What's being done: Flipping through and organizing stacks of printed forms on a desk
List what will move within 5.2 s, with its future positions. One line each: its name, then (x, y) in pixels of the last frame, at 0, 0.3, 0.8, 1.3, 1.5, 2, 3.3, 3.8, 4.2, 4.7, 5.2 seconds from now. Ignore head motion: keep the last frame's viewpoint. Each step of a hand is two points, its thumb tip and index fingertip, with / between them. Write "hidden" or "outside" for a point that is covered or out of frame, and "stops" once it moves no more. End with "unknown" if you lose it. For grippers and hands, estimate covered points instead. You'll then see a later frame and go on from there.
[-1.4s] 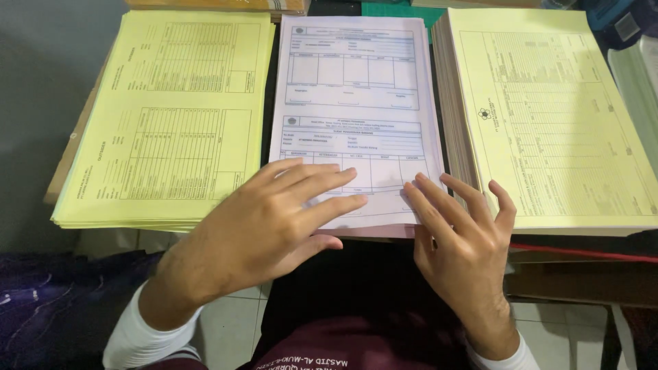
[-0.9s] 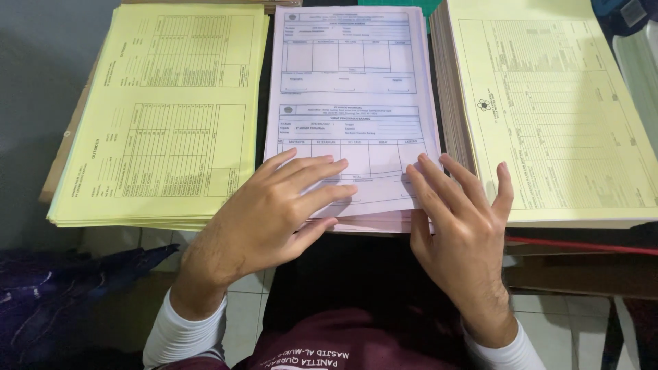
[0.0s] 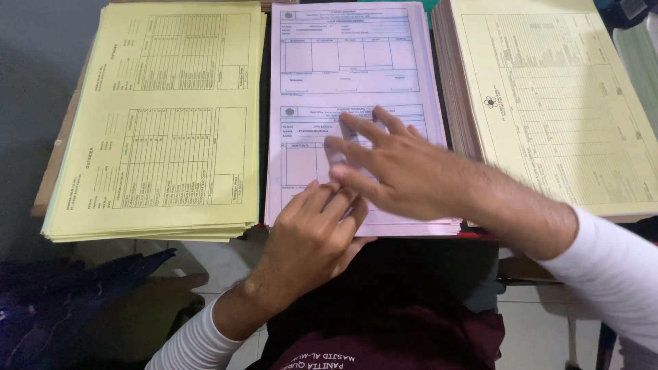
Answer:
pink sheet with two printed forms: (353, 107) (358, 109) (346, 115) (371, 134) stops
yellow form sheet with flower logo: (557, 97) (557, 97) (557, 97) (557, 97) (557, 97) (557, 97) (557, 97) (499, 130) (415, 142) (217, 174) (164, 166)
left hand: (375, 231)/(364, 194) (387, 246)/(371, 196) (391, 224)/(366, 151) (382, 231)/(360, 162) (371, 233)/(348, 163) (483, 232)/(494, 177) (480, 238)/(477, 178) (453, 221)/(460, 208) (391, 224)/(385, 221) (171, 249)/(179, 247) (160, 285)/(91, 214)
right hand: (337, 172)/(325, 140) (337, 93)/(325, 55) (321, 122)/(319, 44) (350, 160)/(342, 124) (409, 199)/(403, 142) (494, 210)/(501, 196) (500, 227)/(511, 199) (531, 223)/(507, 213) (474, 205)/(444, 211) (291, 218)/(283, 214) (247, 233)/(217, 230)

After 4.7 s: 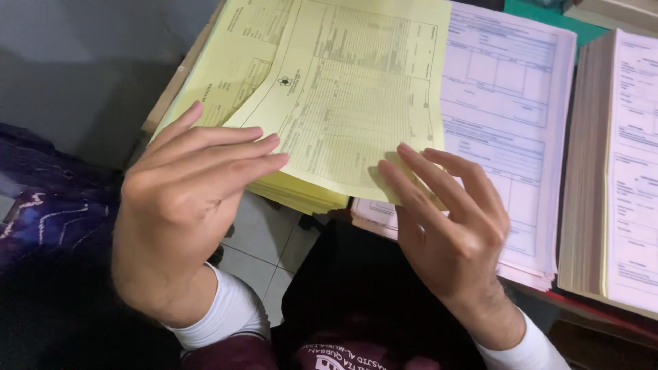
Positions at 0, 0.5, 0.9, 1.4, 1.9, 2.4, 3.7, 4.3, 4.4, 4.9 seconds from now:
yellow form sheet with flower logo: (352, 97) (289, 76) (295, 67) (303, 60) stops
pink sheet with four printed forms: (640, 170) (640, 170) (640, 170) (640, 170) (640, 170) (640, 170) outside (540, 96) (532, 89) (532, 87)
left hand: (269, 160)/(281, 161) (239, 194)/(202, 104) (236, 179)/(210, 114) (238, 186)/(219, 105) unknown
right hand: (385, 172)/(385, 164) (332, 174)/(311, 159) (307, 212)/(309, 169) (624, 261)/outside (644, 277)/outside outside outside/(643, 227) (517, 230)/(488, 189) (518, 230)/(503, 187) (490, 238)/(509, 191)

